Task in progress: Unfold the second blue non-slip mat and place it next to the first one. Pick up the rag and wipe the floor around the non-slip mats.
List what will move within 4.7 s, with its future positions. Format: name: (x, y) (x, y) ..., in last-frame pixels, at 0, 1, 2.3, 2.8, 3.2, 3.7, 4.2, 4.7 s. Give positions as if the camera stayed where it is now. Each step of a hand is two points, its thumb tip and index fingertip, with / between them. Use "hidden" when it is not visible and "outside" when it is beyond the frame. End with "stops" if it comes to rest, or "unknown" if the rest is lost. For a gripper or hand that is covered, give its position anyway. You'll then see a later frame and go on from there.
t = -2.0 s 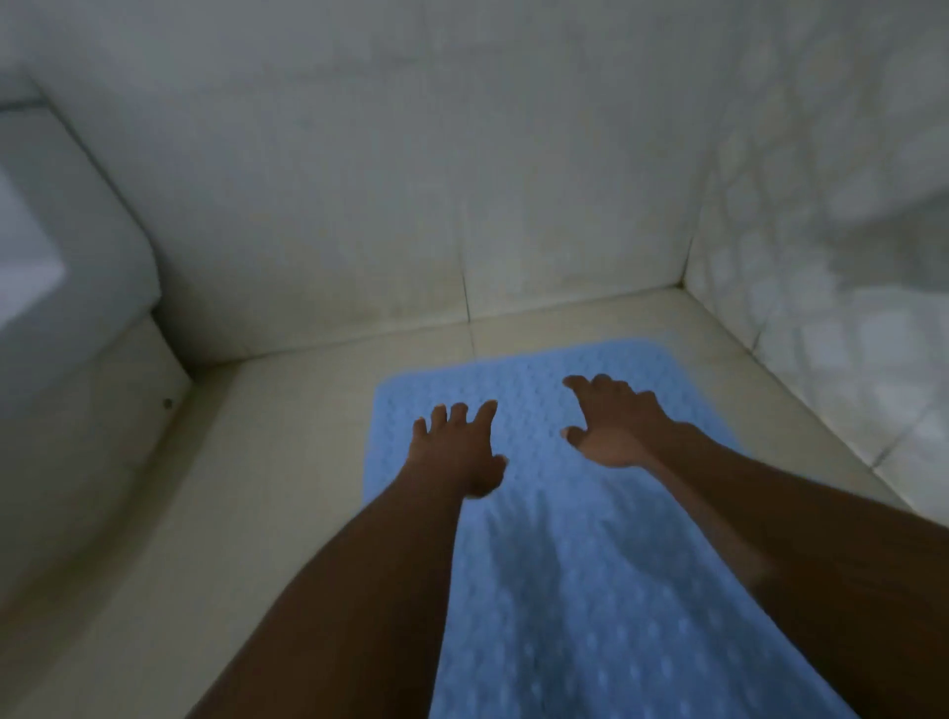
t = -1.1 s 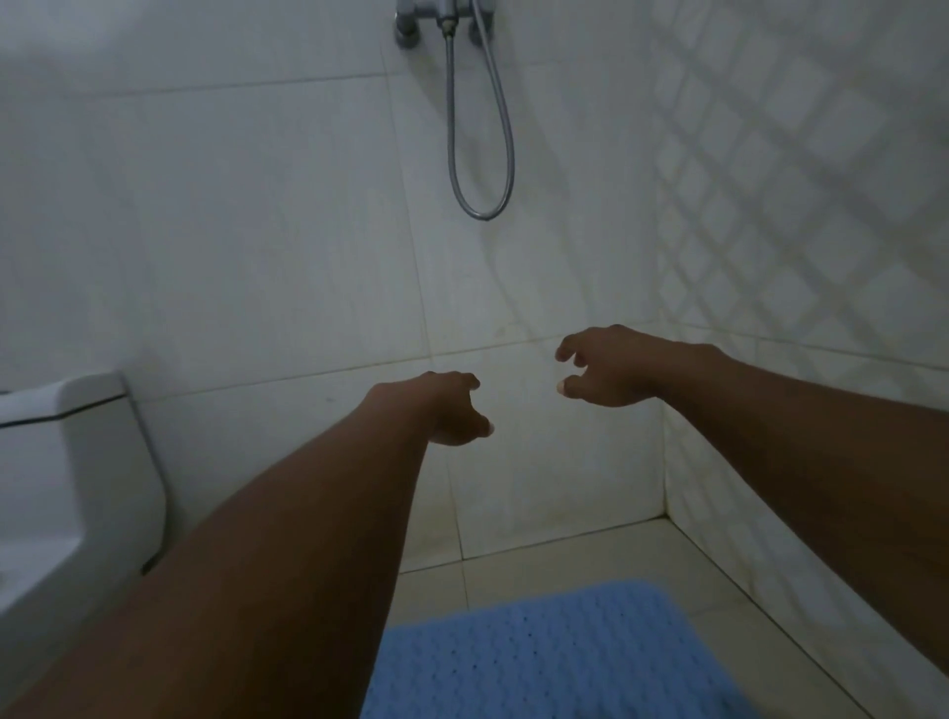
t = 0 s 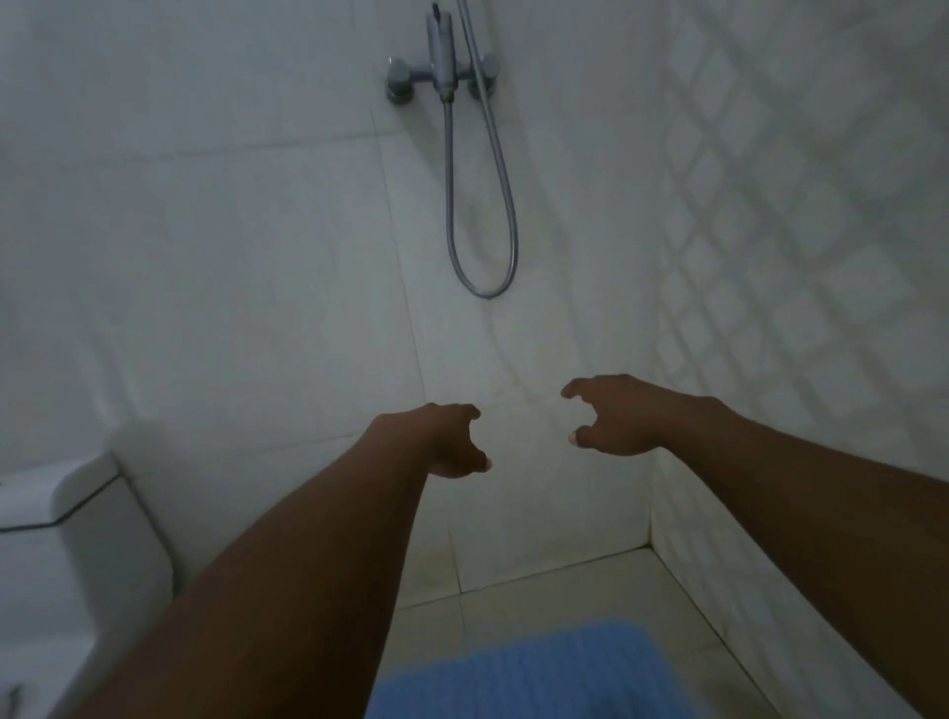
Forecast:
left hand: (490, 458)/(475, 403) outside unknown
right hand: (568, 434)/(563, 386) outside unknown

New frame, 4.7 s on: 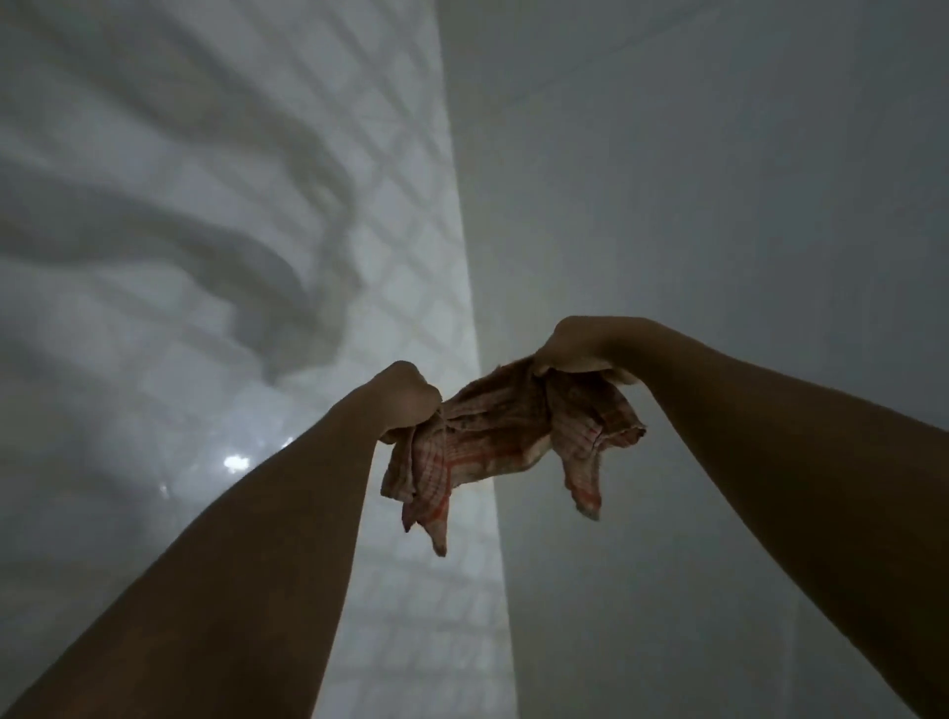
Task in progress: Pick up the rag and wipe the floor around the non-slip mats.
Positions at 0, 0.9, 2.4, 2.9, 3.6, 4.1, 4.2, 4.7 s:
red plaid rag: (501, 424) outside hidden hidden hidden outside outside outside
left hand: (425, 402)/(420, 421) outside unknown
right hand: (534, 371)/(548, 375) outside unknown

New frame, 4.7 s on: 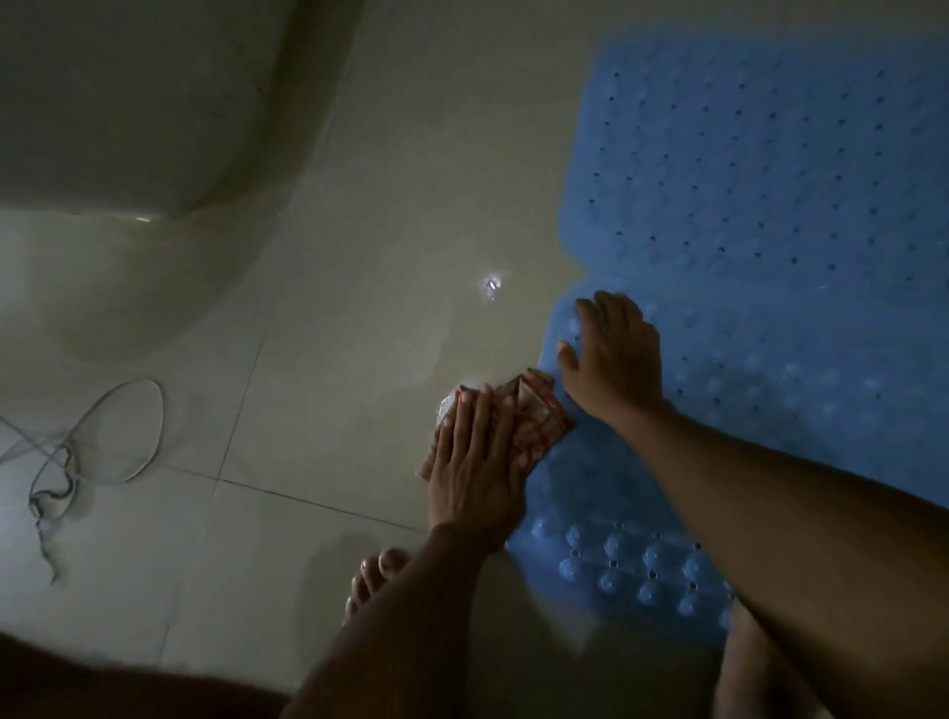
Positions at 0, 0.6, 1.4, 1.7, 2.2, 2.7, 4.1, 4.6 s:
red plaid rag: (512, 420) (516, 325) (530, 212) (537, 163) (551, 103) (558, 101) outside outside
left hand: (522, 448)/(504, 397) (528, 341)/(505, 298) (548, 230)/(523, 190) (553, 179)/(530, 140) (570, 118)/(548, 85) (561, 135)/(528, 106) (714, 17)/outside (658, 83)/(655, 41)
right hand: (569, 351)/(587, 312) (589, 282)/(598, 249) (589, 206)/(603, 179) (604, 158)/(625, 123) (624, 120)/(651, 84) (626, 113)/(648, 85) (693, 114)/(724, 82) (714, 39)/(728, 15)

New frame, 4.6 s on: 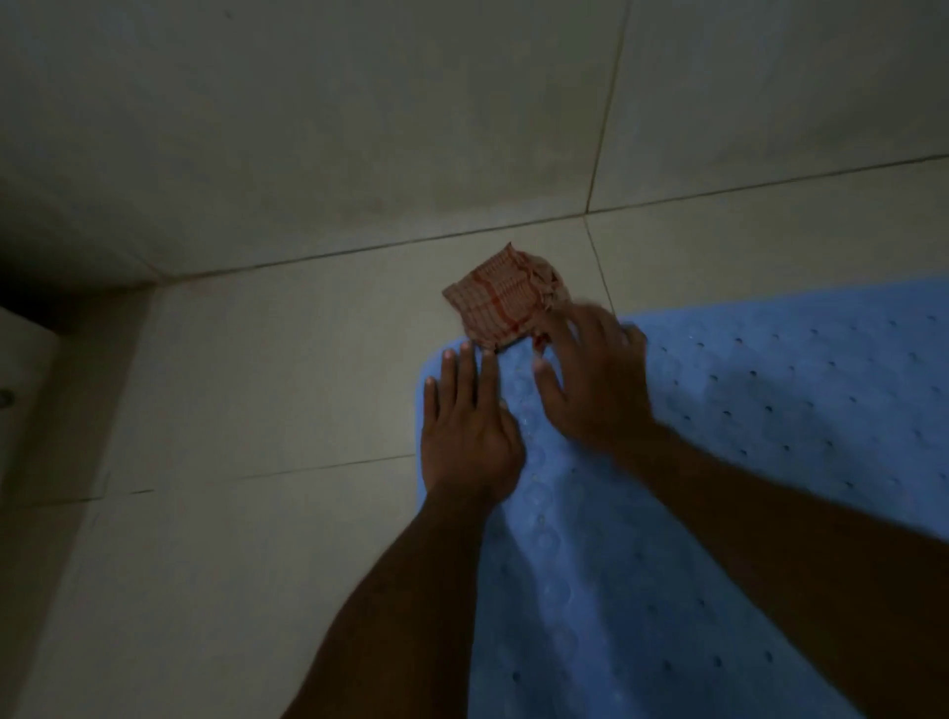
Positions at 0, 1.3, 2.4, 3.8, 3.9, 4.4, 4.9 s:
red plaid rag: (507, 297) (888, 257) outside outside outside outside outside
left hand: (499, 405)/(480, 353) (809, 482)/(782, 409) outside outside outside outside outside
right hand: (543, 361)/(548, 322) (859, 283)/(859, 255) outside outside outside outside outside

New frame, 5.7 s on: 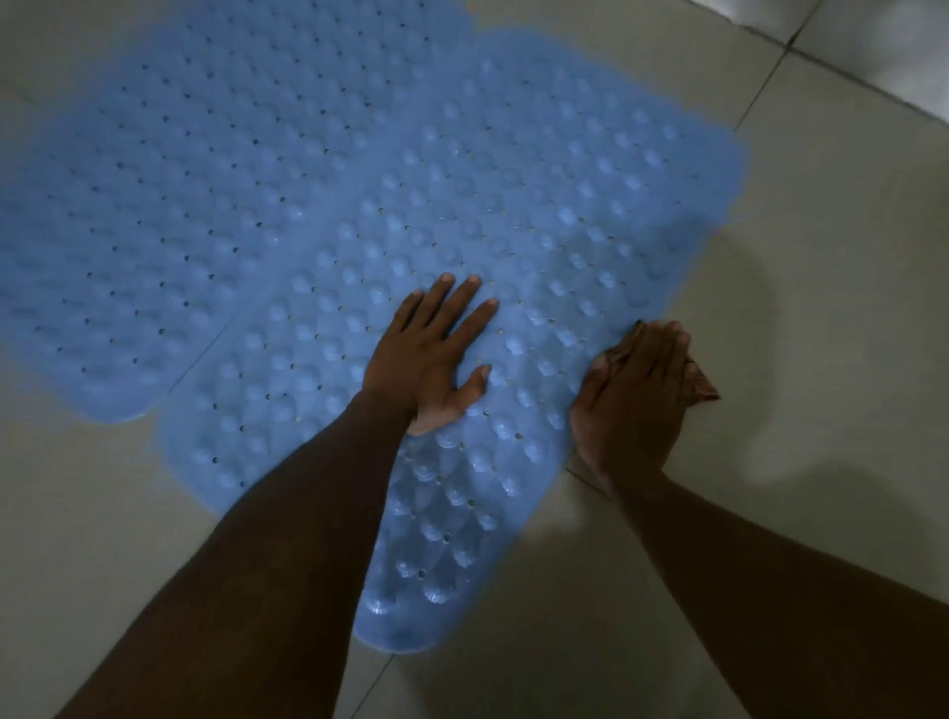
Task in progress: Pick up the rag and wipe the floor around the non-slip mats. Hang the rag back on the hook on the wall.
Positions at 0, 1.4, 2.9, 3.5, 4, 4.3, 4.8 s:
red plaid rag: (657, 368) (448, 667) (146, 533) outside hidden hidden hidden
left hand: (481, 366)/(483, 303) (407, 657)/(401, 559) (129, 559)/(152, 555) unknown
right hand: (614, 360)/(664, 332) (477, 606)/(493, 614) (301, 571)/(335, 498) outside unknown

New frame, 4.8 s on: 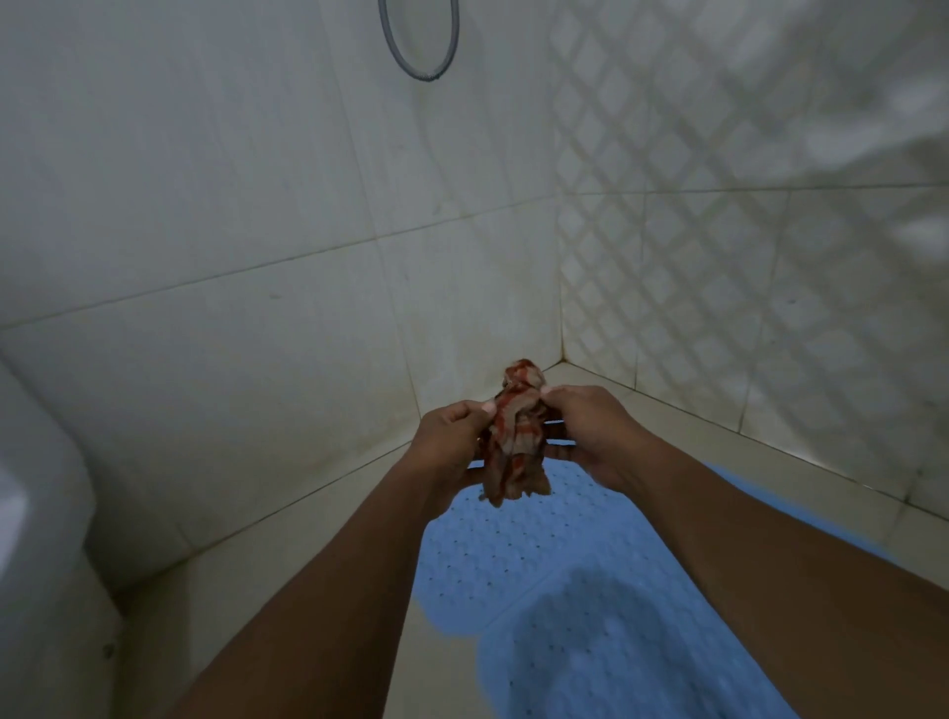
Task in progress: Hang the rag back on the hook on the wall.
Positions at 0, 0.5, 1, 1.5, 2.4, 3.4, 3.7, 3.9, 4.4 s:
red plaid rag: (517, 433) (551, 444) (561, 467) (564, 418) outside hidden hidden hidden hidden
left hand: (493, 406)/(508, 423) (500, 380)/(522, 437) (505, 428)/(491, 441) (520, 388)/(529, 422) outside unknown
right hand: (542, 394)/(526, 408) (552, 362)/(528, 403) (581, 457)/(576, 458) (573, 394)/(570, 398) outside unknown

